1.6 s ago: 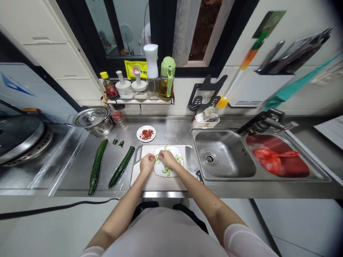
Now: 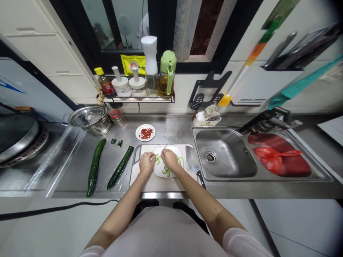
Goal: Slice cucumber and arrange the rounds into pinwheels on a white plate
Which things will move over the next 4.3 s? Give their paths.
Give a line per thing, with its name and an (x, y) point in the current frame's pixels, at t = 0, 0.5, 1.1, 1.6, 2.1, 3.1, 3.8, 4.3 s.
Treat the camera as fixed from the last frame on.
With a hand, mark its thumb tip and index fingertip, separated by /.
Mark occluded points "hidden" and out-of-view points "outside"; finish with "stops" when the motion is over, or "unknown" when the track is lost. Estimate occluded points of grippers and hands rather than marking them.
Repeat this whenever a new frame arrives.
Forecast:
left hand: (154, 157)/(155, 156) (156, 157)/(155, 157) (156, 157)/(155, 157) (156, 157)/(155, 157) (156, 157)/(155, 157) (144, 165)/(143, 162) (150, 167)/(150, 164) (147, 165)/(147, 163)
right hand: (162, 155)/(162, 155) (162, 156)/(163, 157) (162, 156)/(164, 157) (163, 155)/(165, 156) (182, 152)/(182, 154) (188, 157)/(187, 157) (161, 134)/(159, 135) (149, 129)/(148, 130)

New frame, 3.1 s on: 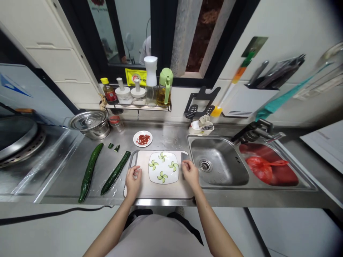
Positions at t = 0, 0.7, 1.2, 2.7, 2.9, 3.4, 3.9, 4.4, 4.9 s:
small red chili piece: hidden hidden (146, 134) (166, 155) (165, 156) stops
left hand: (140, 169)/(139, 166) (145, 172)/(146, 169) (143, 169)/(143, 167) (155, 156)/(155, 156) (158, 155)/(157, 155) (162, 155)/(161, 156) stops
right hand: (182, 162)/(182, 163) (158, 140)/(156, 141) (147, 135)/(145, 136) (166, 154)/(165, 156) (165, 155)/(165, 156) (165, 155)/(164, 157) (165, 156)/(164, 157) (165, 155)/(165, 156) (167, 154)/(166, 155)

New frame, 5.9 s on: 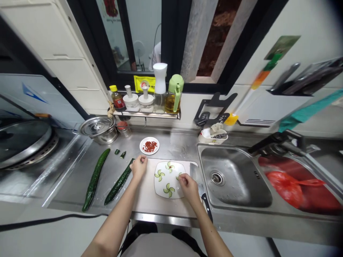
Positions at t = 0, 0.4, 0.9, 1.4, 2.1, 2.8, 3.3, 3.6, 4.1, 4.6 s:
small red chili piece: hidden hidden hidden (145, 147) (163, 153) (171, 162) (174, 172) (177, 175) (180, 176) (181, 177)
left hand: (146, 158)/(146, 158) (143, 149)/(144, 149) (146, 148)/(147, 148) (144, 147)/(145, 149) (163, 153)/(162, 153) (171, 163)/(170, 163) (173, 173)/(174, 172) (176, 176)/(178, 176) stops
right hand: (180, 176)/(179, 180) (180, 176)/(179, 179) (180, 175)/(179, 178) (181, 177)/(180, 179) (175, 161)/(173, 161) (180, 163)/(179, 165) (185, 177)/(184, 179) stops

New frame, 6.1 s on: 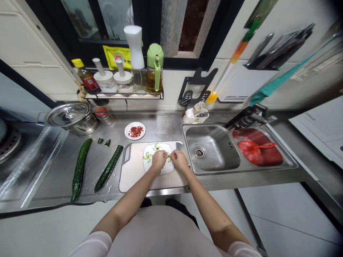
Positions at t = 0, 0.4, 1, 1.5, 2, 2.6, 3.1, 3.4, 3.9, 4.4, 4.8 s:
small red chili piece: hidden hidden hidden hidden hidden hidden hidden hidden hidden (131, 132) (144, 137)
left hand: (165, 155)/(167, 156) (159, 151)/(160, 150) (141, 160)/(141, 159) (134, 138)/(134, 137) (134, 130)/(137, 129) (136, 131)/(137, 131) (140, 129)/(138, 131) (139, 132)/(137, 132) (134, 130)/(133, 129) (133, 128)/(132, 128) (145, 140)/(144, 137)
right hand: (172, 154)/(172, 156) (176, 152)/(175, 154) (170, 161)/(169, 164) (165, 162)/(165, 164) (168, 160)/(169, 161) (169, 160)/(168, 162) (167, 160)/(167, 163) (162, 154)/(162, 157) (159, 150)/(159, 152) (159, 149)/(159, 151) (157, 145)/(157, 146)

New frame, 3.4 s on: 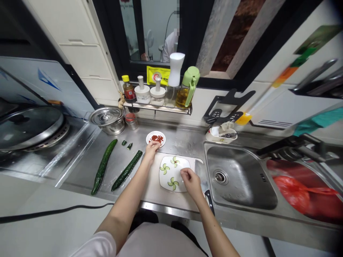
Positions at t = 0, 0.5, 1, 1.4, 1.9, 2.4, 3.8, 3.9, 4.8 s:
small red chili piece: hidden hidden (153, 141) (166, 149) (173, 165) (174, 176) (173, 183) stops
left hand: (160, 143)/(158, 143) (155, 139)/(154, 138) (155, 138)/(154, 137) (167, 152)/(165, 148) (173, 165)/(173, 159) (168, 174)/(169, 171) (170, 182)/(171, 182) (171, 182)/(171, 181) (163, 173)/(164, 173)
right hand: (182, 171)/(181, 174) (179, 166)/(178, 168) (179, 164)/(178, 167) (178, 160)/(177, 161) (176, 165)/(175, 168) (177, 176)/(176, 178) (176, 183)/(175, 184) (176, 183)/(175, 184) (188, 180)/(187, 182)

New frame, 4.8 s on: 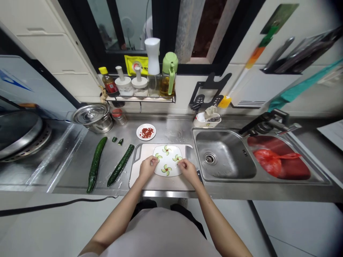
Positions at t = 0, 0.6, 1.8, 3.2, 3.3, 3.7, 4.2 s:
small red chili piece: hidden hidden (147, 132) (159, 151) (159, 152) (158, 156) (157, 157)
left hand: (156, 161)/(157, 161) (146, 138)/(146, 137) (148, 132)/(149, 133) (157, 151)/(158, 150) (154, 151)/(155, 150) (154, 156)/(154, 156) (155, 156)/(155, 156)
right hand: (180, 163)/(179, 165) (178, 160)/(178, 163) (181, 160)/(181, 163) (162, 150)/(161, 152) (161, 152)/(161, 153) (159, 155)/(159, 157) (159, 156)/(159, 158)

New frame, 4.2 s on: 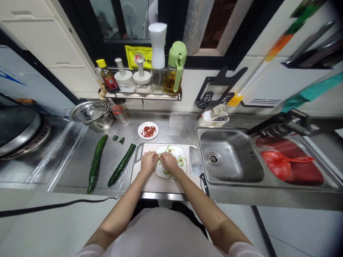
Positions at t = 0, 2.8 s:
right hand: (161, 157)/(161, 159) (183, 173)/(185, 171)

